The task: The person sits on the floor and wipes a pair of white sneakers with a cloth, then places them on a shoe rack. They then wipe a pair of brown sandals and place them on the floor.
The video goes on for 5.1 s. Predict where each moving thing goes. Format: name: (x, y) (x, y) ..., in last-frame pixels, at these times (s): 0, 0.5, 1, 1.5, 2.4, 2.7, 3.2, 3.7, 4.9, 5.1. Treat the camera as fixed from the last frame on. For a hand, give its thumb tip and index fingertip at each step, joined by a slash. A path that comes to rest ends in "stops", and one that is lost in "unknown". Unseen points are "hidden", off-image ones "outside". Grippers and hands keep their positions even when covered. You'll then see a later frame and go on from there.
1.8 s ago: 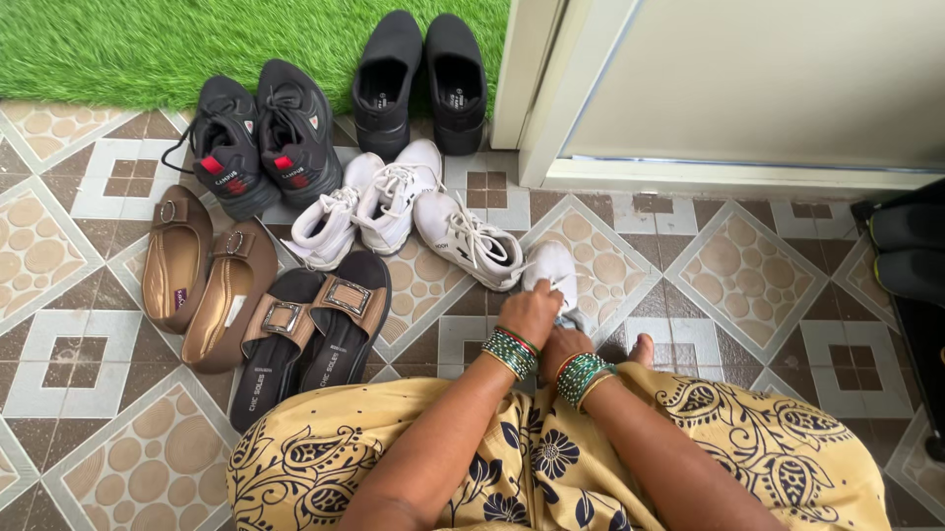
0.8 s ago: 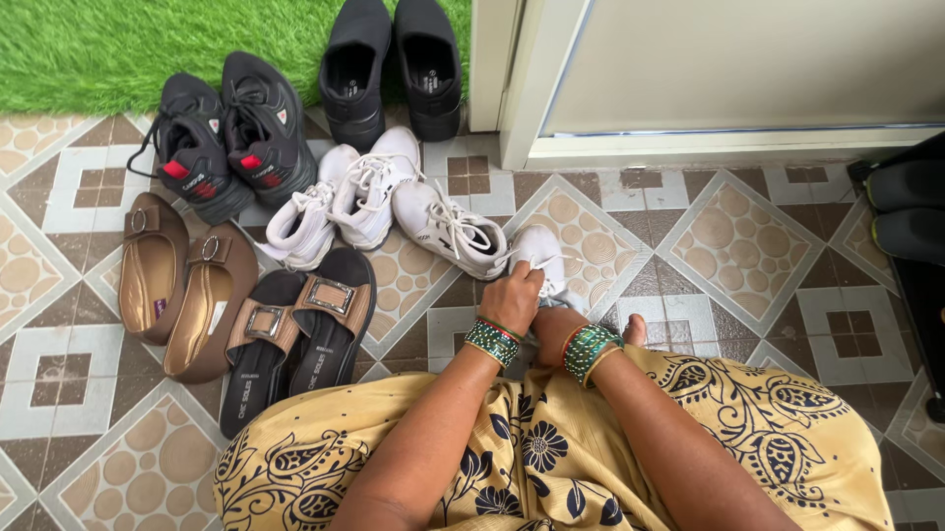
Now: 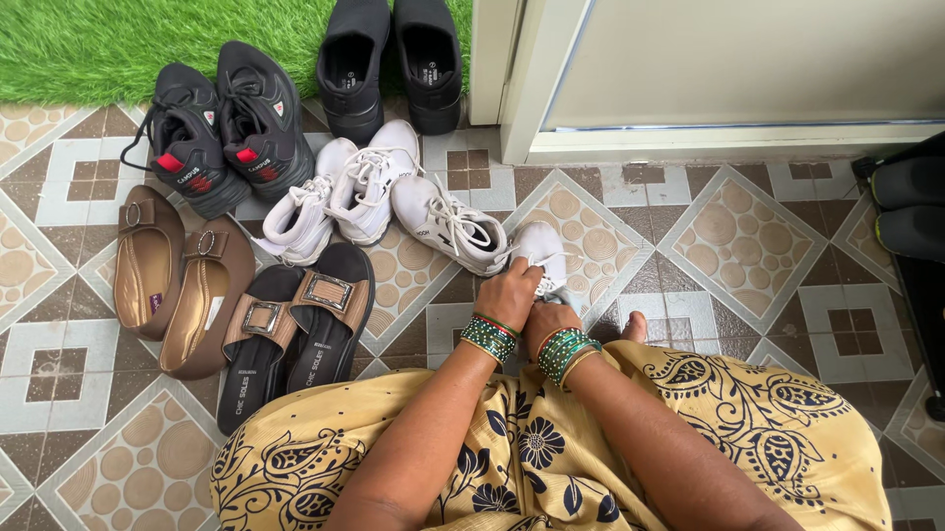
white lace-up sneaker: (542, 263) (540, 268) (549, 304) (544, 293) (549, 311) (544, 291) (542, 291) (547, 304) (543, 307) (542, 293)
light blue cloth: (555, 299) (542, 327) (546, 238) (565, 260) (531, 228) (583, 255) (562, 254) (529, 232) (555, 260) (586, 291)
right hand: (529, 332)/(535, 321) (543, 353)/(529, 329) (561, 235)/(572, 213) (579, 268)/(580, 254) (557, 248)/(537, 235) (599, 261)/(594, 251) (574, 278)/(580, 264) (549, 255)/(531, 233) (566, 282)/(555, 265) (603, 292)/(595, 278)

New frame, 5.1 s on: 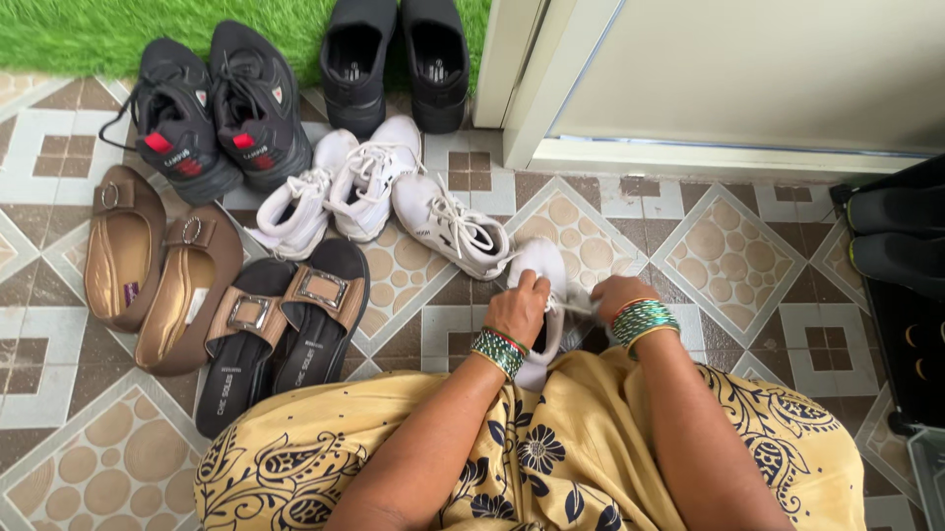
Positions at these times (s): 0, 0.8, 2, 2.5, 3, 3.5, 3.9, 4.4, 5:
white lace-up sneaker: (542, 302) (542, 292) (552, 285) (552, 285) (553, 265) (564, 267) (557, 268) (599, 246) (907, 267)
white sneaker with black lettering: (452, 226) (452, 226) (452, 226) (500, 254) (500, 258) (503, 257) (507, 256) (540, 232) (856, 224)
light blue cloth: (582, 302) (575, 314) (607, 298) (601, 249) (615, 253) stops
left hand: (539, 292)/(539, 293) (537, 299)/(537, 255) (506, 287)/(496, 246) (491, 318)/(485, 296) (492, 325)/(497, 305) (496, 326)/(500, 288) (500, 326)/(505, 292) (499, 283)/(464, 257) (622, 315)/(626, 268)
right hand: (599, 304)/(591, 290) (588, 321)/(589, 304) (610, 309)/(613, 290) (599, 265)/(608, 255) (553, 294)/(551, 282) (530, 327)/(518, 297) (529, 316)/(515, 312) (547, 307)/(560, 297) (816, 291)/(853, 293)

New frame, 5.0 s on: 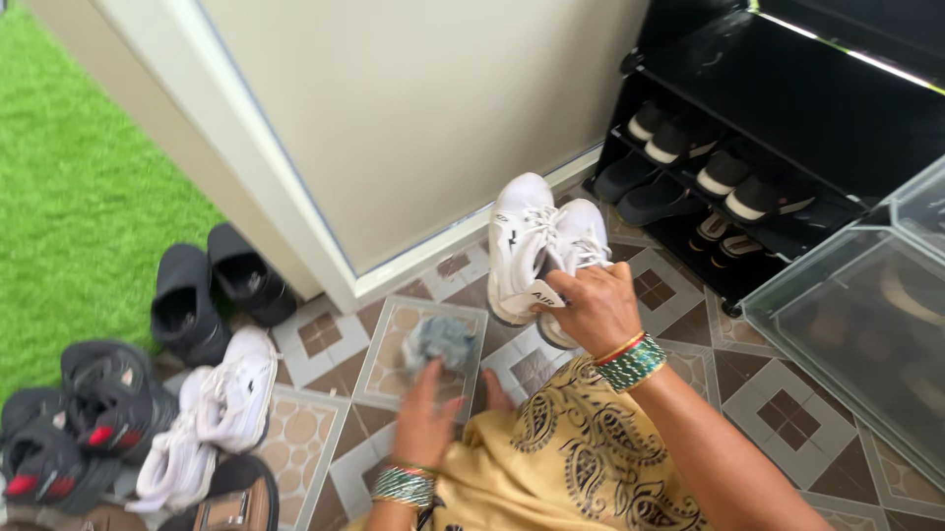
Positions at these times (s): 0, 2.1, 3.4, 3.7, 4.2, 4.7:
white sneaker with black side logo: (238, 389) (238, 389) (238, 389) (227, 396) (355, 418) (344, 431)
light blue cloth: (440, 345) (440, 345) (440, 345) (405, 359) (414, 385) (333, 420)
left hand: (457, 400)/(435, 362) (497, 393)/(495, 356) (232, 444)/(205, 424) (253, 439)/(233, 421) (378, 459)/(374, 447) (349, 448)/(331, 443)

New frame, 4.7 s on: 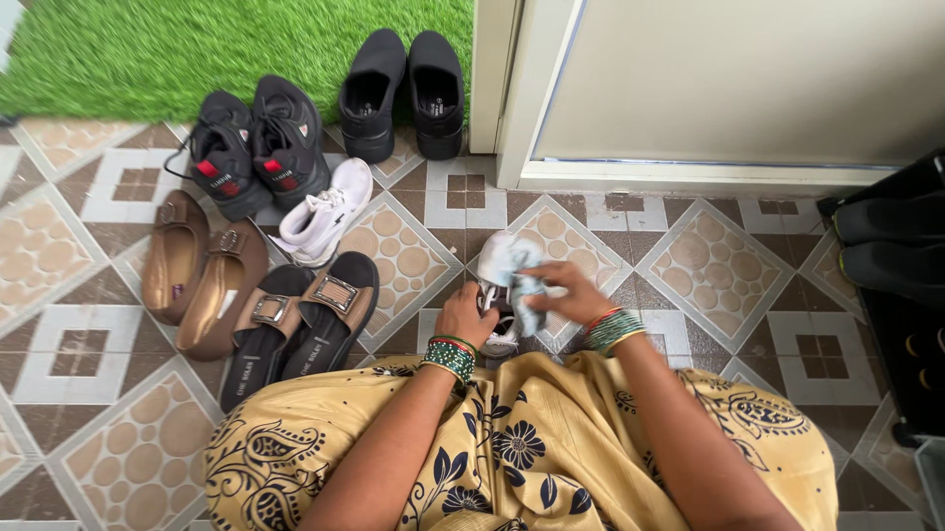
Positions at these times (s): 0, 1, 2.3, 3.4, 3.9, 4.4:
white sneaker with black side logo: (499, 292) (521, 286) (536, 318) (526, 334) (527, 331) (511, 301)
light blue cloth: (518, 277) (598, 298) (588, 279) (530, 289) (537, 279) (558, 270)
left hand: (492, 308)/(477, 294) (507, 292)/(511, 270) (513, 315)/(524, 309) (512, 318)/(520, 310) (512, 319)/(520, 308) (492, 303)/(498, 291)
right hand: (527, 301)/(524, 271) (591, 285)/(605, 271) (593, 278)/(584, 269) (552, 315)/(544, 303) (554, 301)/(545, 274) (567, 289)/(568, 265)

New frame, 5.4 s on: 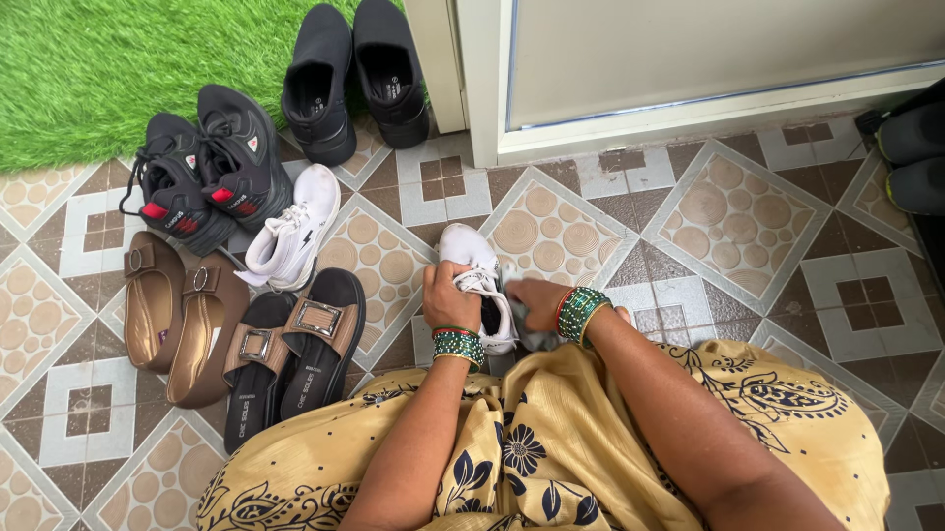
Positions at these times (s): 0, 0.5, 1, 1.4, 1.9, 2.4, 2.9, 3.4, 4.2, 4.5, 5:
white sneaker with black side logo: (478, 285) (478, 284) (479, 282) (470, 280) (473, 262) (477, 260) (465, 269) (487, 263) (495, 262) (483, 250) (482, 249)
light blue cloth: (526, 313) (508, 281) (524, 224) (378, 279) (440, 255) (496, 362) (514, 254) (506, 207) (530, 191) (495, 256) hidden
left hand: (468, 283)/(464, 272) (468, 280)/(462, 273) (487, 279)/(456, 256) (387, 271)/(358, 266) (461, 283)/(452, 263) (495, 338)/(495, 331) (469, 262)/(478, 244) (501, 273)/(492, 256) (491, 254)/(490, 243) (489, 248)/(489, 245) (499, 250)/(498, 251)
right hand: (524, 316)/(507, 298) (520, 312)/(501, 288) (538, 252)/(531, 219) (498, 280)/(484, 264) (494, 322)/(494, 299) (503, 324)/(492, 293) (512, 259)/(509, 206) (518, 229)/(522, 194) (533, 210)/(538, 176) (515, 276)/(501, 258) (517, 289)/(515, 276)

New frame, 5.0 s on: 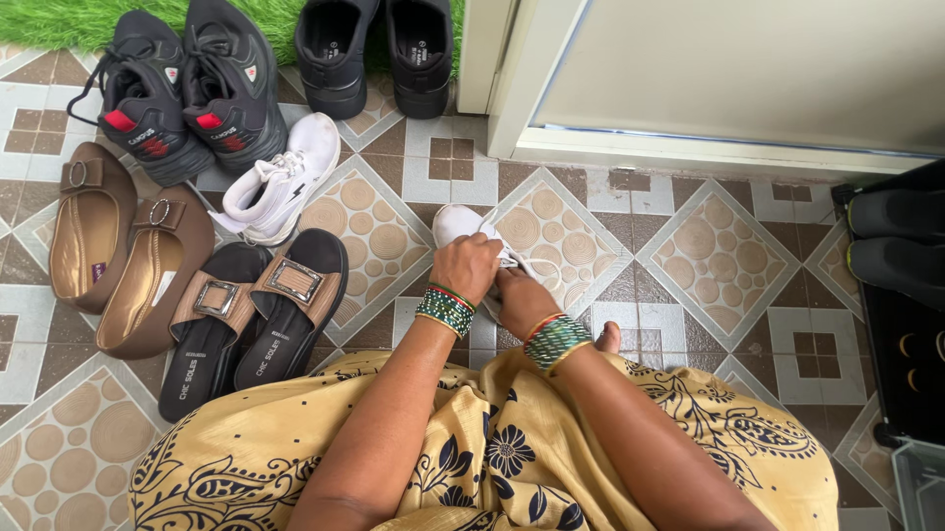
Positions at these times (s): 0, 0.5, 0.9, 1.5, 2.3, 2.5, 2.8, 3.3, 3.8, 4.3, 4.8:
white sneaker with black side logo: (480, 249) (483, 255) (495, 264) (494, 280) (464, 282) (469, 282) (466, 276) (468, 272) (468, 271) (468, 274) (475, 289)
light blue cloth: hidden hidden hidden (526, 282) (529, 309) (527, 301) (504, 289) (530, 266) (541, 259) (544, 267) (541, 273)
left hand: (497, 254)/(495, 254) (509, 266)/(512, 259) (507, 273)/(505, 269) (492, 269)/(496, 268) (474, 277)/(478, 262) (469, 270)/(468, 260) (468, 270)/(459, 260) (467, 270)/(461, 258) (465, 274)/(462, 259) (464, 276)/(467, 261) (469, 281)/(492, 270)
right hand: (500, 296)/(500, 283) (504, 294)/(507, 296) (509, 303)/(516, 308) (543, 254)/(530, 257) (531, 330)/(534, 303) (534, 309)/(542, 292) (502, 307)/(521, 281) (523, 288)/(541, 270) (534, 289)/(544, 270) (555, 290)/(560, 262) (563, 291)/(553, 280)

